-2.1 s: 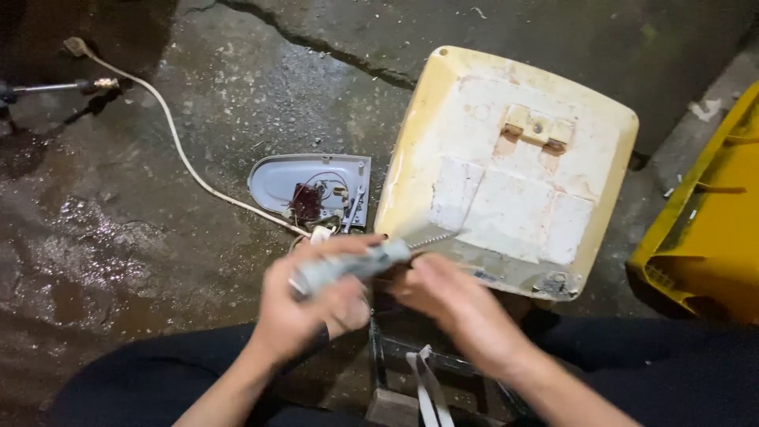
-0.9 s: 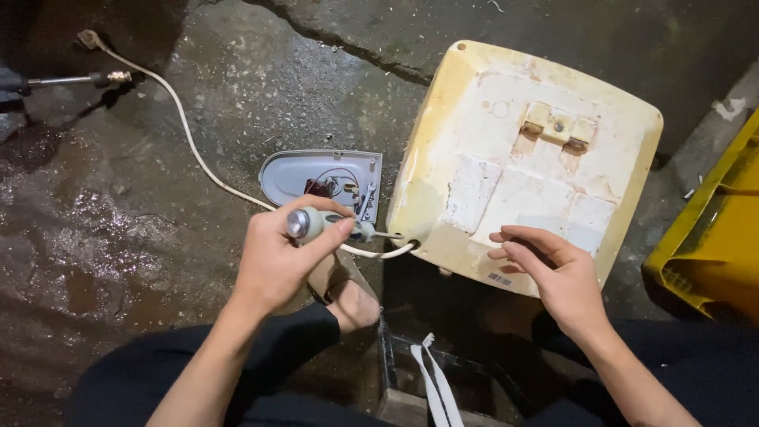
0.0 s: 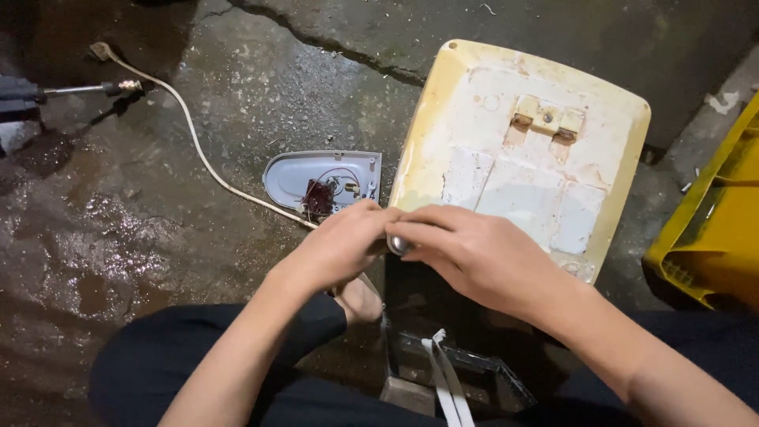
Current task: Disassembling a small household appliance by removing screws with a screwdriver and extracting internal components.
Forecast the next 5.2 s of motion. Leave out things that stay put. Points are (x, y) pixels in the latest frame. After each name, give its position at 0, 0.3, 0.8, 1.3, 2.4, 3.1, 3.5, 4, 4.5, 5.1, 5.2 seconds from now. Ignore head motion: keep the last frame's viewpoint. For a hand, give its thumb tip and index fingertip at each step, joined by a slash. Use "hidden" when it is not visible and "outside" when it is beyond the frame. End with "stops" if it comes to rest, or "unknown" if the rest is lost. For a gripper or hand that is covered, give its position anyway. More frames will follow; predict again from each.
grey and blue screwdriver: (397, 242) (393, 235) (413, 229) (401, 227) (398, 225) (400, 229) (396, 228) (389, 226) (403, 220) (415, 219) (417, 206)
left hand: (380, 252)/(402, 222) (384, 263)/(397, 205) (402, 241)/(426, 201) (425, 240)/(397, 220) (413, 251)/(390, 219) (409, 243)/(404, 226) (404, 240)/(409, 224) (398, 237)/(402, 219) (399, 229)/(416, 199) (412, 232)/(424, 206) (417, 226)/(400, 201)
right hand: (418, 250)/(393, 227) (401, 248)/(392, 225) (428, 239)/(415, 213) (401, 244)/(396, 217) (412, 245)/(424, 225) (418, 228)/(422, 228) (433, 216)/(421, 211) (426, 227)/(403, 222) (419, 231)/(404, 221) (428, 245)/(390, 215) (420, 232)/(411, 199)

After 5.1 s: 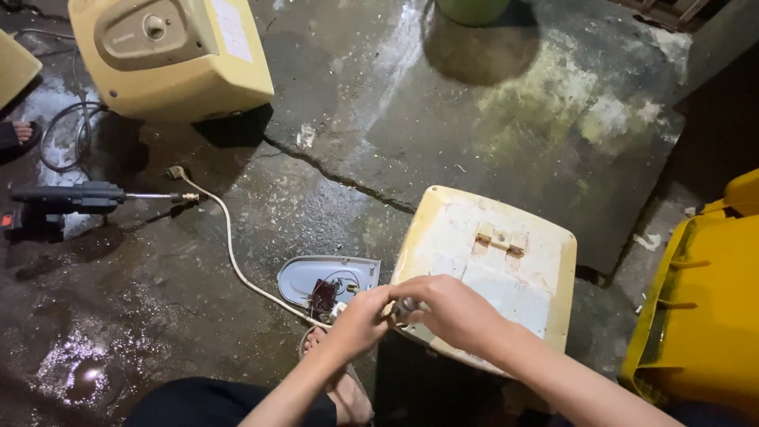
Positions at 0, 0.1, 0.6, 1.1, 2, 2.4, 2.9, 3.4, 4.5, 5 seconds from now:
grey and blue screwdriver: (403, 307) (405, 296) (397, 304) (387, 302) (395, 301) (383, 312) (394, 296) (391, 298) (395, 307) (389, 306)
left hand: (401, 320)/(411, 299) (405, 315)/(392, 292) (384, 317)/(400, 282) (400, 334)/(402, 280) (398, 331)/(405, 290) (385, 328)/(390, 306) (394, 319)/(398, 289) (386, 321)/(391, 302) (392, 329)/(401, 296) (394, 323)/(393, 305)
right hand: (413, 327)/(384, 301) (407, 315)/(400, 289) (400, 317)/(390, 291) (399, 314)/(393, 290) (393, 314)/(381, 290) (409, 314)/(385, 280) (391, 310)/(390, 288) (384, 322)/(371, 286) (402, 313)/(386, 296) (412, 309)/(369, 296)

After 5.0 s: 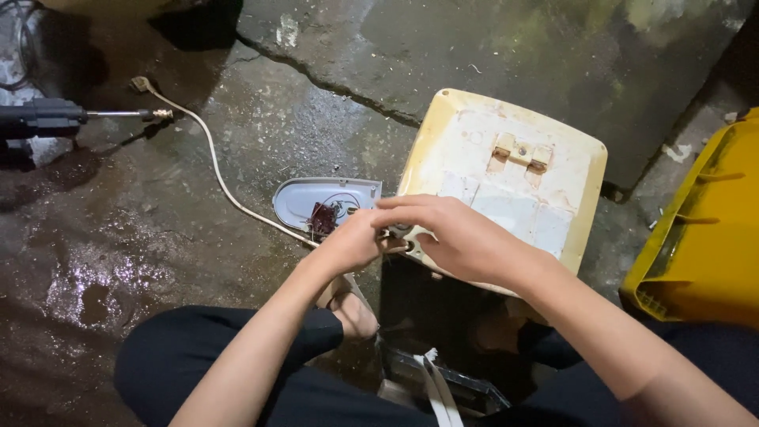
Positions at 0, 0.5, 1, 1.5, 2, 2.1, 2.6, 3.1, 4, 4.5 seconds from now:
grey and blue screwdriver: (396, 231) (403, 221) (388, 206) (330, 175) (285, 154) (277, 147) (253, 147) (256, 150) (256, 141) (263, 142)
silver combination wrench: hidden hidden hidden (364, 225) (364, 225) (364, 225) (364, 225) (364, 225) (371, 237) (374, 317)
left hand: (401, 249)/(399, 230) (404, 239)/(407, 228) (398, 227)/(389, 224) (352, 183)/(346, 173) (289, 142)/(291, 147) (276, 136)/(284, 142) (245, 142)/(260, 138) (248, 145)/(263, 142) (251, 137)/(266, 132) (261, 137)/(274, 133)
right hand: (423, 233)/(373, 220) (460, 230)/(438, 206) (450, 253)/(440, 236) (389, 235)/(386, 222) (393, 327)/(395, 331) (379, 309)/(382, 307) (365, 285)/(367, 283) (362, 277)/(365, 272) (370, 265)/(373, 268) (411, 353)/(406, 355)

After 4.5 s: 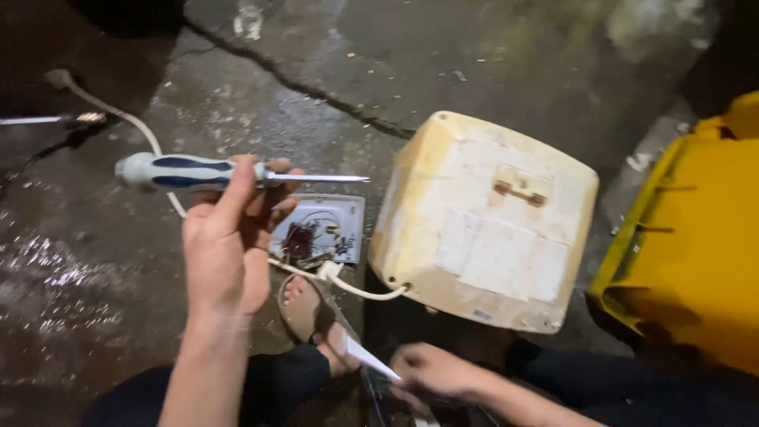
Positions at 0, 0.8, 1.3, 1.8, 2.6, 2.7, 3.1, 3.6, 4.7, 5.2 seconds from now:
grey and blue screwdriver: (243, 176) (446, 247) (539, 292) (549, 321) (552, 301) (551, 304) (547, 303) (583, 329) (538, 312) (556, 316)
silver combination wrench: (372, 361) (510, 230) (565, 250) stops
left hand: (241, 170)/(256, 162) (478, 261)/(456, 230) (541, 318)/(534, 307) (520, 326)/(525, 311) (510, 312)/(516, 298) (503, 315)/(515, 286) (514, 317)/(517, 297) (540, 301)/(551, 286) (486, 299)/(495, 294) (533, 340)/(544, 291)
right hand: (404, 383)/(399, 384) (515, 233)/(509, 214) (631, 286)/(606, 258) (588, 353)/(594, 324) (573, 326)/(598, 308) (576, 330)/(594, 309) (558, 328)/(579, 307) (579, 343)/(595, 324) (584, 347)/(593, 324) (569, 335)/(580, 316)

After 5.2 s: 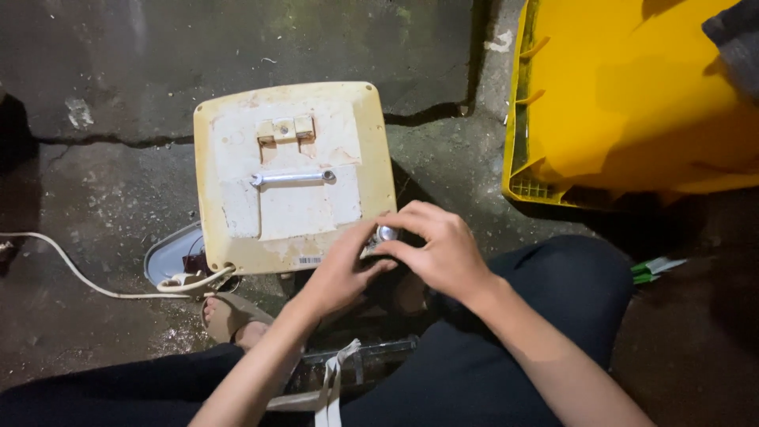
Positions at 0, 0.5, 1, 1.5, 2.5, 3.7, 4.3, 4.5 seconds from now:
grey and blue screwdriver: (384, 235) (393, 243) (398, 236) (403, 225) (393, 230) (397, 234) (393, 228) (392, 230)
left hand: (392, 266)/(388, 217) (399, 253)/(394, 235) (391, 252)/(412, 221) (407, 242)/(392, 223) (407, 239)/(386, 231) (409, 246)/(403, 237) (409, 242)/(395, 228) (400, 244)/(404, 228)
right hand: (378, 247)/(379, 226) (395, 256)/(382, 233) (394, 249)/(390, 226) (399, 237)/(398, 213) (404, 239)/(387, 224) (404, 245)/(414, 226) (411, 232)/(405, 226) (407, 235)/(396, 226)

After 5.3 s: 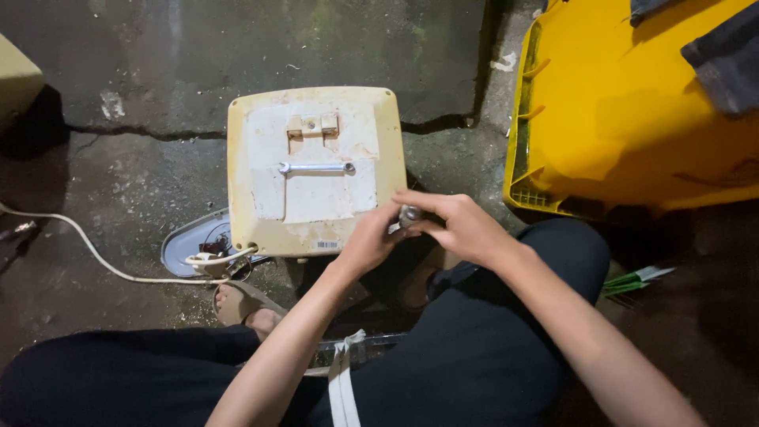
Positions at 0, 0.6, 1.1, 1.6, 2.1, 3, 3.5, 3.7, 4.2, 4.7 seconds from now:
grey and blue screwdriver: (407, 216) (414, 215) (414, 217) (418, 221) (416, 217) (415, 221) (405, 222) (403, 230) (399, 228) (424, 232)
left hand: (410, 235)/(409, 211) (418, 234)/(413, 208) (413, 240)/(416, 207) (408, 240)/(417, 221) (417, 243)/(414, 214) (409, 244)/(407, 232) (416, 244)/(410, 215) (403, 243)/(414, 213) (400, 247)/(407, 220) (406, 242)/(410, 229)
right hand: (415, 227)/(396, 199) (406, 224)/(403, 202) (413, 228)/(407, 207) (420, 237)/(406, 204) (416, 234)/(418, 203) (405, 250)/(402, 196) (408, 237)/(408, 193) (403, 242)/(407, 194) (410, 246)/(403, 191) (408, 253)/(403, 206)

